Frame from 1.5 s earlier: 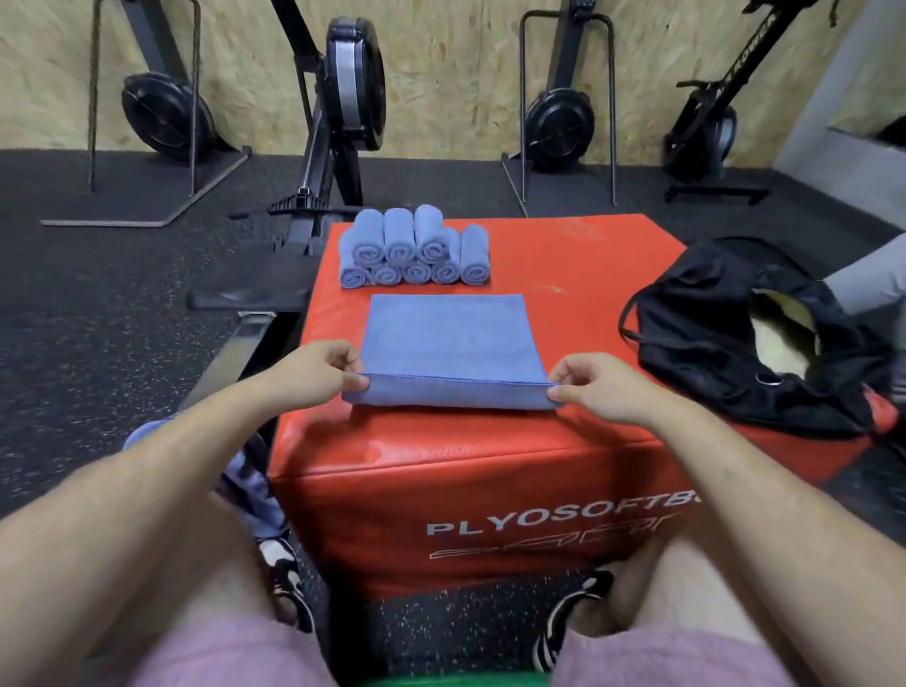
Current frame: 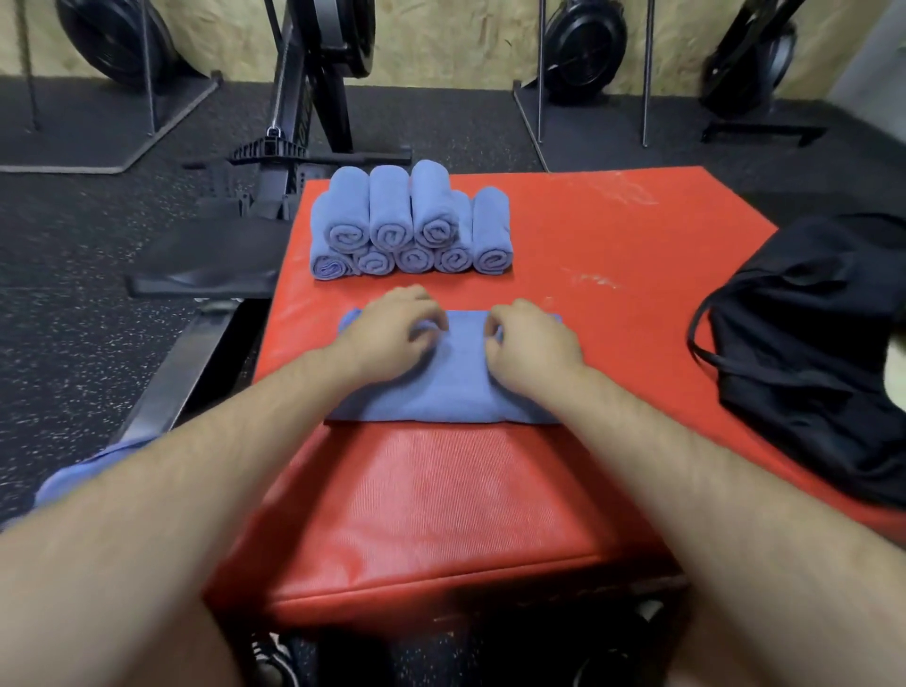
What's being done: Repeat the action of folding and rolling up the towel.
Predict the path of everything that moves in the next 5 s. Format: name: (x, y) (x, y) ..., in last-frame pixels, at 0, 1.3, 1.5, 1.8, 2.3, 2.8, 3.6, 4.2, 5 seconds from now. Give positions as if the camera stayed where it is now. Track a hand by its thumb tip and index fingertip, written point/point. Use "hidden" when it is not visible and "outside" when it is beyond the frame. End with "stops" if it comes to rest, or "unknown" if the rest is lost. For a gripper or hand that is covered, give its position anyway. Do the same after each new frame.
blue towel: (456, 368) (459, 407) (459, 406) (458, 403) (456, 395) stops
left hand: (429, 336)/(437, 332) (436, 504)/(422, 479) (412, 514)/(407, 478) (402, 503)/(397, 477) (389, 465)/(399, 454) (382, 439)/(409, 434) (388, 435)/(399, 429) (403, 458)/(406, 417) (408, 421)/(411, 399)
right hand: (496, 334)/(491, 332) (515, 506)/(506, 476) (527, 518)/(516, 476) (532, 486)/(520, 476) (540, 464)/(512, 448) (537, 433)/(517, 436) (528, 445)/(512, 432) (508, 454)/(502, 423) (509, 431)/(498, 408)

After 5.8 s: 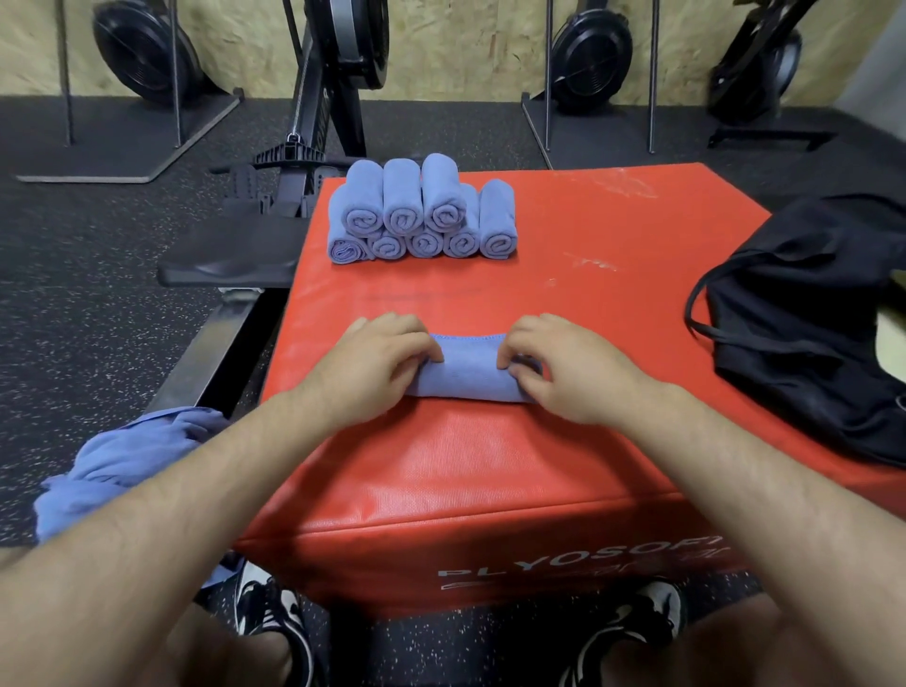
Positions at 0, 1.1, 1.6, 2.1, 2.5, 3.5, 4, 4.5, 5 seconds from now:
blue towel: (464, 368) (475, 354) (480, 282) (464, 231) (467, 210) (494, 147) (480, 184) (483, 192) (483, 192)
blue towel: (116, 458) (116, 458) (116, 458) (116, 458) (116, 458) hidden hidden hidden (171, 475)
left hand: (420, 356)/(439, 356) (454, 377)/(460, 318) (451, 288)/(453, 242) (405, 226)/(403, 185) (416, 206)/(395, 193) (496, 162)/(484, 152) (471, 205)/(475, 207) (312, 295)/(311, 285) (112, 453)/(116, 415)
right hand: (515, 369)/(505, 363) (496, 378)/(495, 332) (517, 301)/(518, 255) (534, 247)/(533, 205) (527, 238)/(523, 186) (493, 175)/(493, 177) (496, 200)/(499, 194) (343, 318)/(343, 294) (118, 445)/(123, 413)

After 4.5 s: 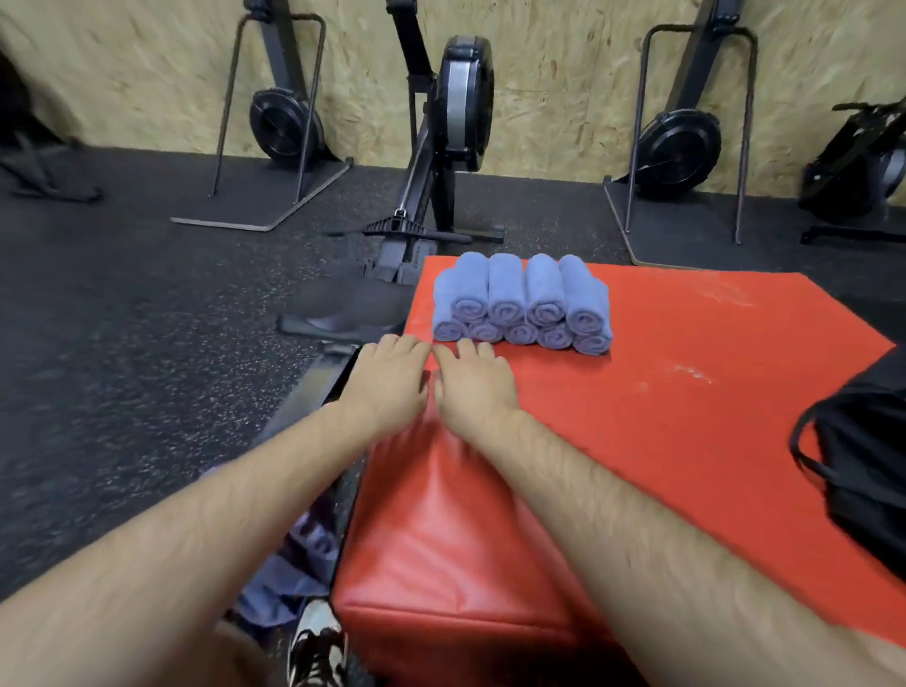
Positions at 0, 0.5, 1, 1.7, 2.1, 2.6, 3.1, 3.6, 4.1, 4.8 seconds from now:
blue towel: hidden (231, 520) (224, 528) (189, 514) (195, 447) (275, 328) (561, 324) (564, 479) (584, 477) (601, 285)
left hand: (424, 381)/(421, 368) (229, 493)/(236, 456) (203, 513)/(208, 509) (181, 440)/(177, 446) (173, 406)/(162, 419) (293, 300)/(286, 275) (485, 139)/(485, 158) (502, 413)/(475, 416) (514, 378)/(501, 382) (434, 55)/(437, 80)
right hand: (444, 402)/(447, 379) (237, 487)/(243, 457) (207, 528)/(228, 499) (192, 455)/(201, 449) (216, 360)/(223, 354) (319, 220)/(343, 249) (645, 204)/(651, 214) (651, 472)/(673, 483) (668, 404)/(685, 421) (843, 94)/(860, 84)

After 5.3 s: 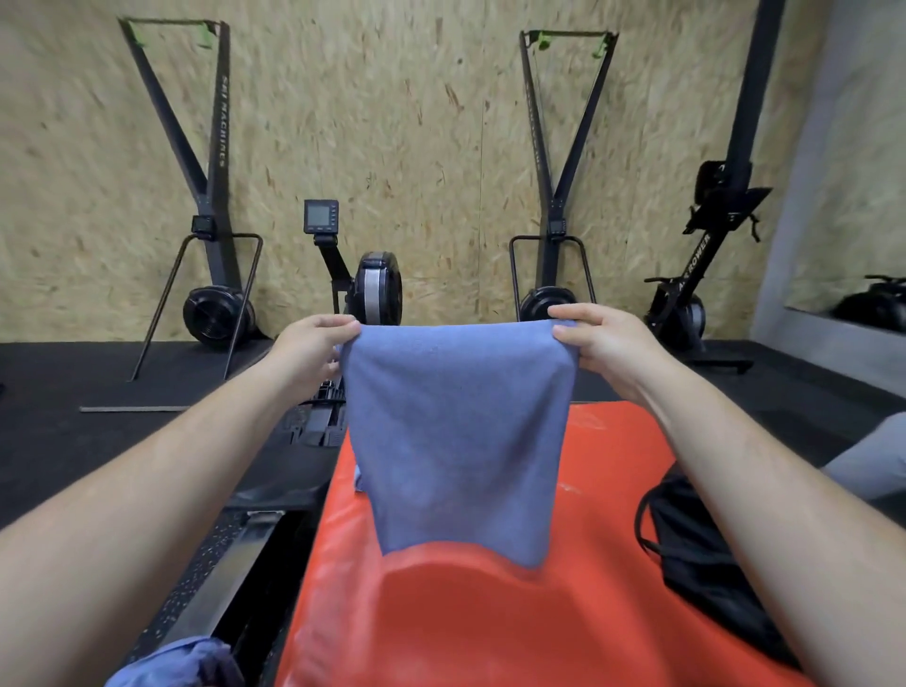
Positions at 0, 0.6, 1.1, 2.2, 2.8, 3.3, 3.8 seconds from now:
blue towel: (456, 432) (443, 470) (453, 429) (451, 581) (455, 639) (458, 641) (455, 620)
left hand: (361, 327)/(359, 324) (359, 338)/(353, 347) (357, 387)/(359, 395) (430, 633)/(424, 580) (401, 543)/(400, 532) (383, 549)/(376, 544) (380, 509)/(375, 509)
right hand: (552, 333)/(547, 314) (555, 350)/(551, 356) (557, 395)/(552, 397) (485, 630)/(490, 583) (505, 548)/(500, 535) (517, 534)/(522, 530) (512, 502)/(518, 505)

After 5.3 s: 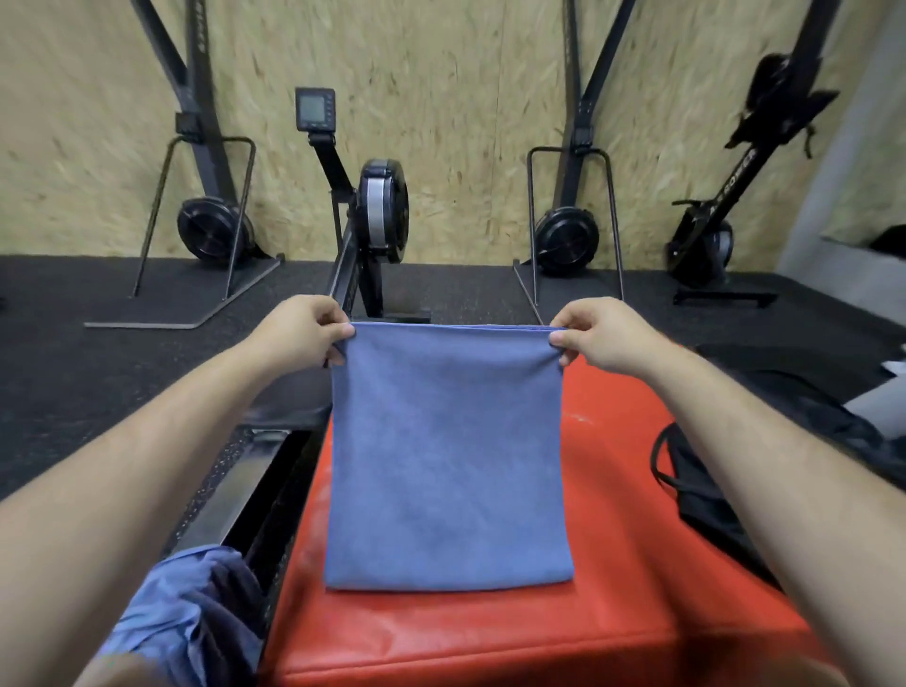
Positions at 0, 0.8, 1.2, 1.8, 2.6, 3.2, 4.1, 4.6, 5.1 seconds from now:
blue towel: (447, 456) (451, 486) (446, 535) (445, 496) (444, 489) (437, 490) (455, 507) (451, 516) (449, 506)
left hand: (349, 329)/(343, 338) (343, 480)/(340, 485) (342, 525)/(335, 531) (361, 449)/(356, 455) (436, 477)/(440, 451) (393, 469)/(387, 443) (439, 540)/(436, 525) (421, 615)/(422, 581) (402, 603)/(416, 563)
right hand: (556, 339)/(555, 343) (570, 493)/(568, 493) (578, 528)/(580, 531) (526, 447)/(526, 449) (445, 476)/(445, 447) (485, 466)/(497, 440) (495, 503)/(478, 489) (489, 613)/(479, 581) (503, 573)/(485, 557)

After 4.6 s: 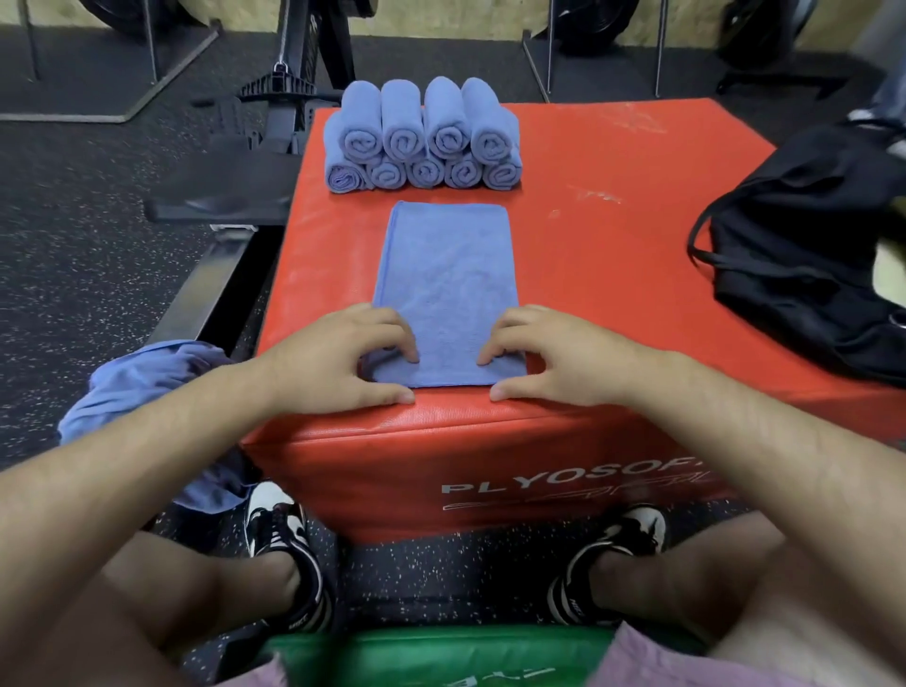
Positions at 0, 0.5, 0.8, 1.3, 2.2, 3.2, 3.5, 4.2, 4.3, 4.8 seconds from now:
left hand: (415, 394)/(415, 363) (392, 384)/(407, 346) (380, 339)/(387, 334) (388, 340)/(401, 336) (395, 322)/(404, 327) (393, 308)/(409, 311) (408, 321)/(408, 294) (412, 290)/(415, 281) (423, 321)/(415, 274) (428, 284)/(456, 264)
right hand: (492, 392)/(481, 363) (509, 354)/(489, 339) (510, 336)/(486, 330) (513, 354)/(494, 341) (524, 330)/(506, 332) (520, 313)/(499, 315) (508, 325)/(496, 296) (498, 307)/(493, 292) (492, 331)/(490, 288) (497, 289)/(484, 285)

